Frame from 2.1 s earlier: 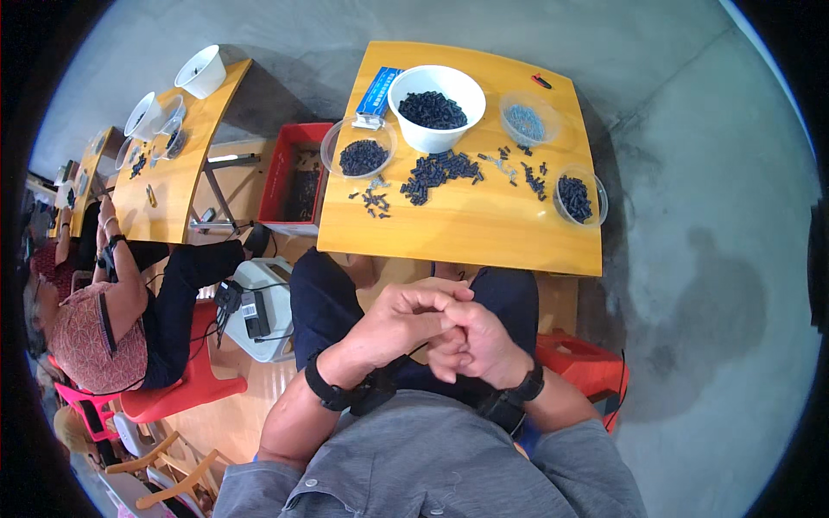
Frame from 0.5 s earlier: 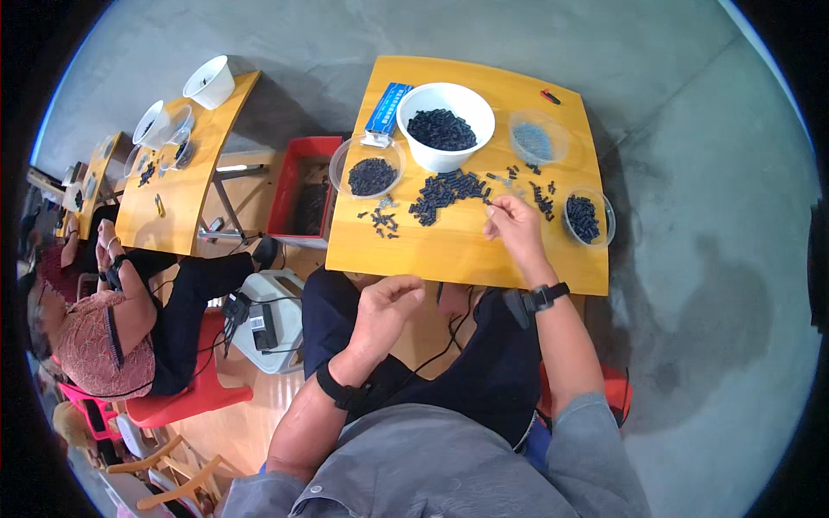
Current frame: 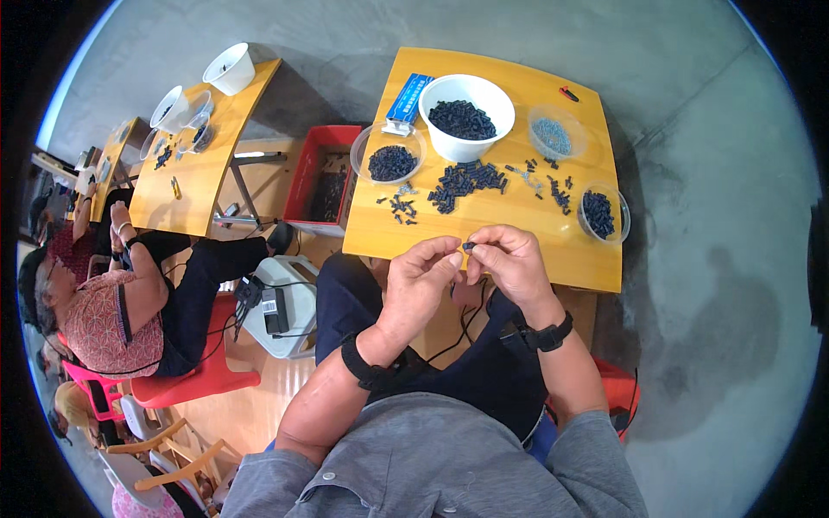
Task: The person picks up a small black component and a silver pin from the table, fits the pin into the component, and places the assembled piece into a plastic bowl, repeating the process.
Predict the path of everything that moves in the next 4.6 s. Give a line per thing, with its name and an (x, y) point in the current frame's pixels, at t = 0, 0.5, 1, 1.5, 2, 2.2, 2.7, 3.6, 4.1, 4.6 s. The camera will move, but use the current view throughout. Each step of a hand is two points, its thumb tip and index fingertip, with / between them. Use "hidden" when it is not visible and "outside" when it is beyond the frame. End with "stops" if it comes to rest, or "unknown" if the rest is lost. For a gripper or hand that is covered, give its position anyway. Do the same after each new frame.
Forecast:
small black component: (468, 246) (459, 275) (453, 286) (451, 292) (454, 290) (455, 290) (458, 286) (460, 304) (460, 318) (460, 318)
left hand: (456, 256)/(460, 245) (452, 278)/(458, 279) (446, 292)/(449, 286) (448, 297)/(453, 295) (451, 295)/(455, 295) (452, 295)/(456, 296) (456, 291)/(460, 292) (456, 312)/(466, 303) (458, 324)/(468, 318) (458, 326)/(466, 320)
right hand: (478, 250)/(473, 243) (473, 262)/(466, 258) (542, 197)/(541, 195) (542, 197)/(540, 195) (542, 192)/(541, 189) (541, 195)/(543, 192) (544, 209)/(541, 209) (482, 301)/(475, 297) (474, 316)/(468, 315) (473, 317)/(469, 315)

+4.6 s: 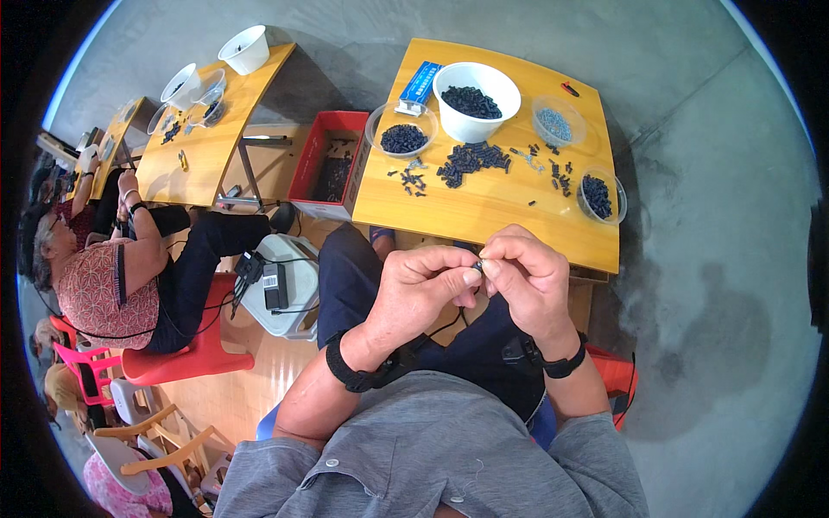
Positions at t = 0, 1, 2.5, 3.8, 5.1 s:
small black component: (477, 265) (480, 263) (477, 257) (471, 253) (472, 249)
tiny black insert: (532, 202) (532, 202) (532, 202) hidden (478, 241)
right hand: (490, 263)/(486, 262) (490, 261)/(489, 261) (487, 260)/(489, 253) (537, 208)/(532, 202) (487, 242)/(482, 237)

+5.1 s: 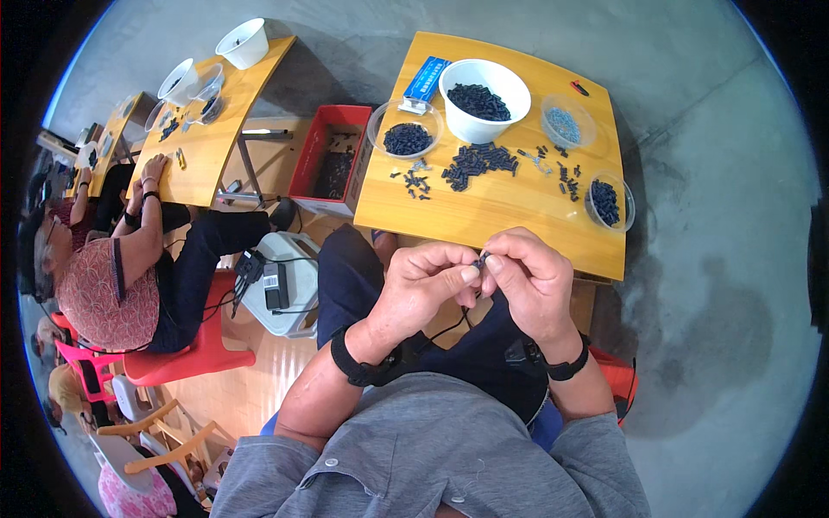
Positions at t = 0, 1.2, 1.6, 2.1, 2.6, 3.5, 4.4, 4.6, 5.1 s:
small black component: (478, 264) (478, 265) (480, 260) (486, 280) hidden hidden hidden hidden hidden
left hand: (472, 270)/(482, 269) (475, 270)/(483, 271) (476, 272)/(481, 270) (481, 289)/(492, 283) (483, 318)/(499, 311) (454, 278)/(460, 259) (376, 253)/(383, 245) stops
right hand: (494, 259)/(489, 253) (487, 264)/(485, 257) (513, 245)/(495, 262) (500, 259)/(473, 305) (488, 285)/(490, 333) (605, 204)/(605, 217) (597, 215)/(600, 218) (597, 216)/(600, 219) (583, 195)/(584, 192)

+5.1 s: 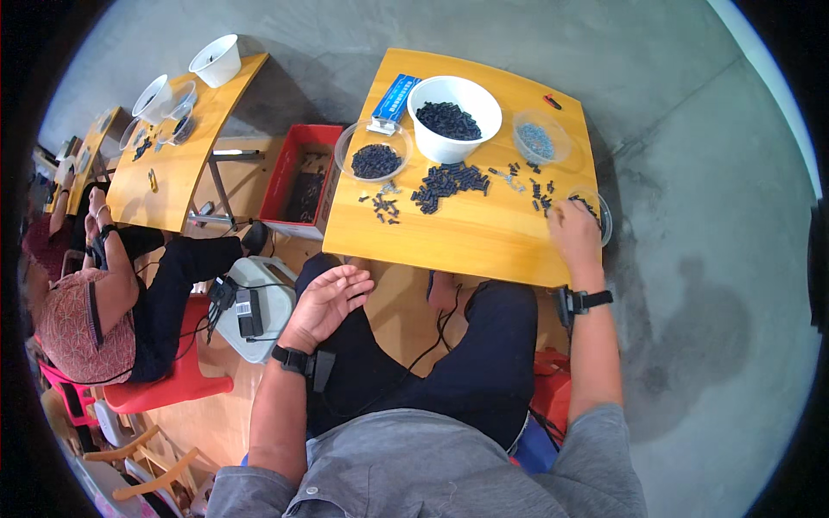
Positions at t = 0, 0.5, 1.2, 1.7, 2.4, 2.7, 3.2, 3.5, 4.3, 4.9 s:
small black component: hidden hidden hidden (493, 200) (447, 257) (433, 260) (415, 271) stops
left hand: (344, 279)/(354, 269) (345, 281)/(358, 270) (349, 280)/(362, 268) (353, 280)/(365, 270) (432, 269)/(439, 256) (430, 267)/(435, 255) (410, 274)/(417, 271) (410, 281)/(416, 276) stops
right hand: (557, 212)/(559, 209) (500, 187)/(490, 178) (492, 186)/(494, 180) (501, 202)/(494, 199) (462, 255)/(453, 251) (449, 259)/(438, 260) (520, 195)/(520, 192) (519, 191)/(519, 190) (513, 204)/(514, 198) (496, 201)/(495, 197)

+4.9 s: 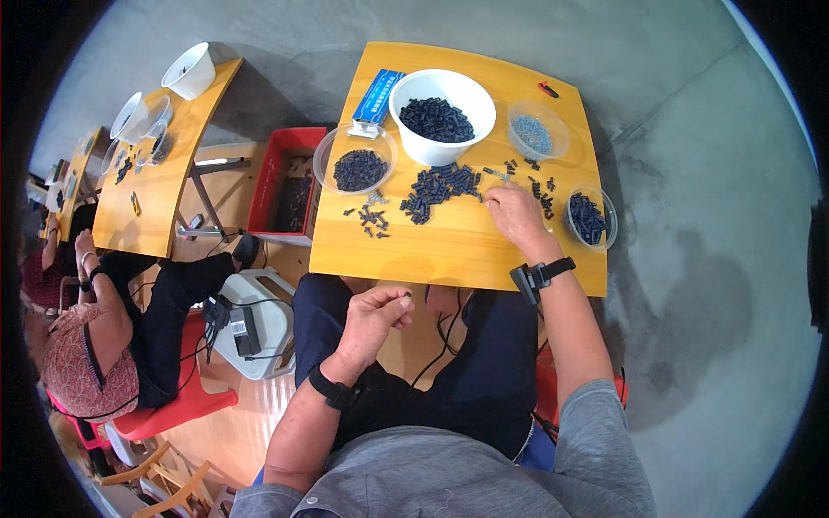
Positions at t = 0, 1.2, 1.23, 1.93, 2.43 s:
small black component: (408, 294) (442, 333) (442, 334) (447, 331) (450, 329)
left hand: (406, 299)/(410, 298) (441, 337)/(446, 331) (442, 338)/(447, 333) (443, 332)/(449, 327) (447, 338)/(455, 333)
right hand: (492, 202)/(490, 198) (452, 318)/(450, 328) (452, 320)/(450, 330) (448, 325)/(449, 329) (462, 337)/(460, 332)

